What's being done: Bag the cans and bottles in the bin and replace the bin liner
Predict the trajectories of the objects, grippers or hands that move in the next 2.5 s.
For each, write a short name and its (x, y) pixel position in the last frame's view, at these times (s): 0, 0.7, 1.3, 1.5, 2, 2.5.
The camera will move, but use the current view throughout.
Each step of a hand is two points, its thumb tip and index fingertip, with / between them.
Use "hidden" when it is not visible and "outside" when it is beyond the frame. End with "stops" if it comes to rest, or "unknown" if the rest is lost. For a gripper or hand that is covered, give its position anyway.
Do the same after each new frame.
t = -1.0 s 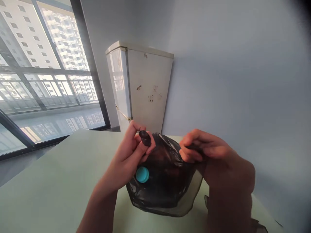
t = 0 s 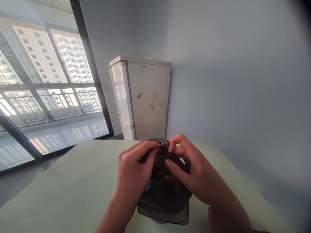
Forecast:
filled translucent black trash bag: (163, 184) (157, 185) (159, 179) (157, 178) (161, 171) (157, 175)
left hand: (155, 149)/(160, 148) (160, 160)/(161, 173) (152, 151)/(152, 148) (147, 149)/(146, 142) (138, 148)/(140, 148) (139, 145)/(139, 141)
right hand: (167, 162)/(173, 155) (164, 159)/(165, 168) (169, 157)/(171, 167) (175, 156)/(179, 166) (191, 161)/(199, 172) (195, 154)/(199, 164)

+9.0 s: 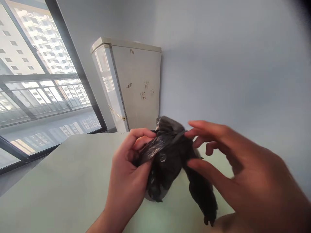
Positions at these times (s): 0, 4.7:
empty black bin liner: (175, 162) (156, 162)
left hand: (156, 155)/(155, 142) (125, 172)/(134, 160)
right hand: (199, 159)/(198, 143) (183, 160)/(184, 161)

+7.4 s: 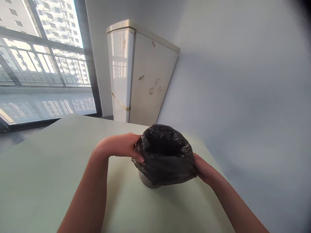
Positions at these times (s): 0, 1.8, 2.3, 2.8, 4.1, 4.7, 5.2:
filled translucent black trash bag: hidden (172, 145) (173, 147) (183, 171) (196, 180) stops
empty black bin liner: (165, 155) hidden (235, 135) (197, 127) (203, 132) stops
small mauve waste bin: (158, 172) hidden (220, 145) (191, 138) (192, 142) stops
orange soda can: hidden (164, 140) (167, 138) (177, 165) (190, 178) stops
orange soda can: hidden hidden (160, 144) (168, 171) hidden hidden hidden
left hand: (144, 162)/(146, 149) (153, 145)/(151, 142) (174, 166)/(178, 168) (195, 205)/(199, 208) (131, 142)/(125, 151) (126, 140)/(120, 149) (127, 140)/(121, 149)

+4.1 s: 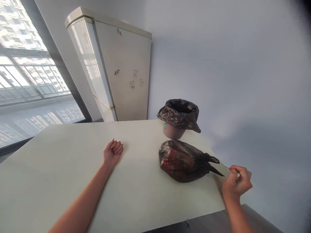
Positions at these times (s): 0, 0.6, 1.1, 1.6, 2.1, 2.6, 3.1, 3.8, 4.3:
filled translucent black trash bag: (184, 161) (183, 161) (184, 162) (183, 161) (149, 157) (135, 144) (135, 142) stops
orange soda can: (178, 159) (178, 159) (178, 159) (178, 159) (142, 148) (133, 134) (135, 134) (131, 129) (129, 129)
clear water bottle with teal cap: hidden hidden hidden hidden hidden hidden (143, 148) (147, 146) (148, 144)
left hand: (115, 140)/(111, 150) (109, 139)/(105, 150) (110, 139)/(106, 149) (114, 140)/(109, 150) (128, 151)/(130, 153) (133, 148)/(134, 142) (117, 139)/(117, 140) (117, 140)/(115, 139) (123, 141)/(123, 137)
right hand: (231, 171)/(228, 171) (222, 167)/(219, 173) (222, 167)/(217, 168) (204, 164)/(203, 154) (158, 158)/(161, 160) (143, 155)/(140, 150) (151, 140)/(152, 144) (153, 141)/(158, 141) (152, 143)/(152, 135)

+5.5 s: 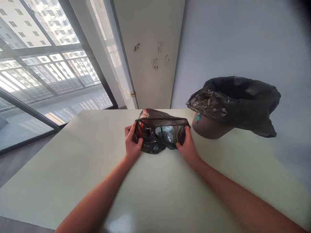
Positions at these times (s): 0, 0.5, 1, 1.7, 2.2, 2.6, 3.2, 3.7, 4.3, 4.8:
filled translucent black trash bag: (159, 131) (159, 132) (157, 137) (156, 141) (159, 143) (154, 142) (150, 146) (145, 148) (143, 147) (140, 148)
orange soda can: (144, 117) (150, 114) (144, 119) (143, 119) hidden hidden hidden hidden hidden hidden
orange soda can: (143, 131) (147, 134) (144, 131) (141, 132) (141, 132) (137, 132) (131, 139) (130, 143) (126, 144) hidden
clear water bottle with teal cap: (169, 135) (171, 135) (167, 132) (167, 136) (177, 128) (174, 127) (171, 130) (170, 131) (169, 131) (168, 133)
clear water bottle with white and teal label: (158, 133) (159, 135) (155, 131) (156, 135) (153, 135) (150, 134) (147, 138) (143, 140) (140, 137) hidden
left hand: (140, 139)/(137, 122) (141, 137)/(139, 123) (138, 135)/(136, 125) (158, 157)/(162, 159) (147, 146)/(158, 145) (146, 150)/(162, 142) (152, 155)/(163, 145) (157, 159)/(164, 161) (147, 145)/(146, 140) (145, 145)/(144, 142)
right hand: (176, 143)/(184, 125) (177, 139)/(179, 124) (178, 143)/(177, 128) (174, 144)/(165, 140) (199, 129)/(195, 132) (198, 128)/(197, 136) (194, 128)/(192, 134) (192, 128)/(190, 134) stops

